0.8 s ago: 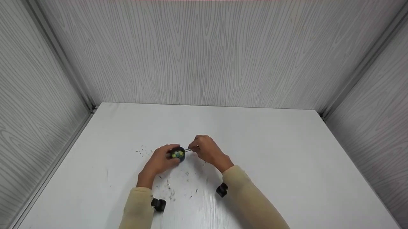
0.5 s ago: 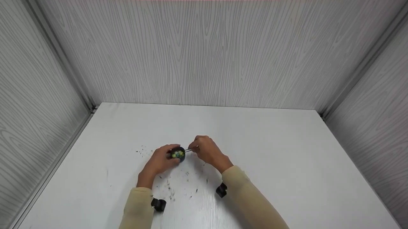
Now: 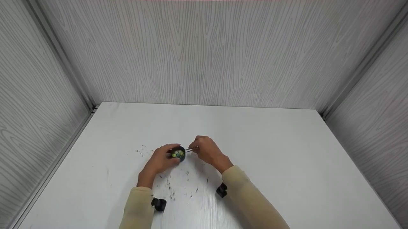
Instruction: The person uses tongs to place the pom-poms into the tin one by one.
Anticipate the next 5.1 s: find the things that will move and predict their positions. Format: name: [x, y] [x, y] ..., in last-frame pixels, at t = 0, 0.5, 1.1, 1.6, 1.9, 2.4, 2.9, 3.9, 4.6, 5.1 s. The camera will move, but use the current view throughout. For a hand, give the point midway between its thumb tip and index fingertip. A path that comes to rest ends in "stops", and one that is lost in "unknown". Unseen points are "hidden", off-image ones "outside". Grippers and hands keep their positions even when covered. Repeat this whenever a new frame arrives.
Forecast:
metal tweezers (tongs): [191, 150] [194, 148] [205, 147] [210, 148] [206, 150] [204, 150] [204, 151] [199, 147] [192, 149] [191, 149]
small pale pom-pom: hidden [195, 154] [195, 154] [195, 154] [195, 154] [195, 154] [195, 155] [190, 150] [181, 152] [180, 153]
right hand: [188, 145] [192, 144] [203, 144] [207, 146] [204, 146] [202, 147] [202, 147] [197, 144] [190, 145] [188, 146]

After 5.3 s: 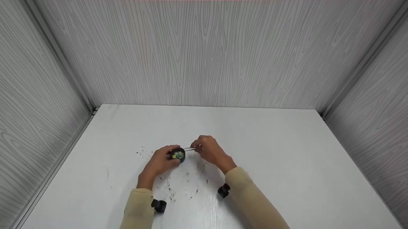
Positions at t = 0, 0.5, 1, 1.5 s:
metal tweezers (tongs): [193, 148] [209, 146] [233, 145] [257, 145]
right hand: [191, 145] [206, 143] [230, 143] [254, 143]

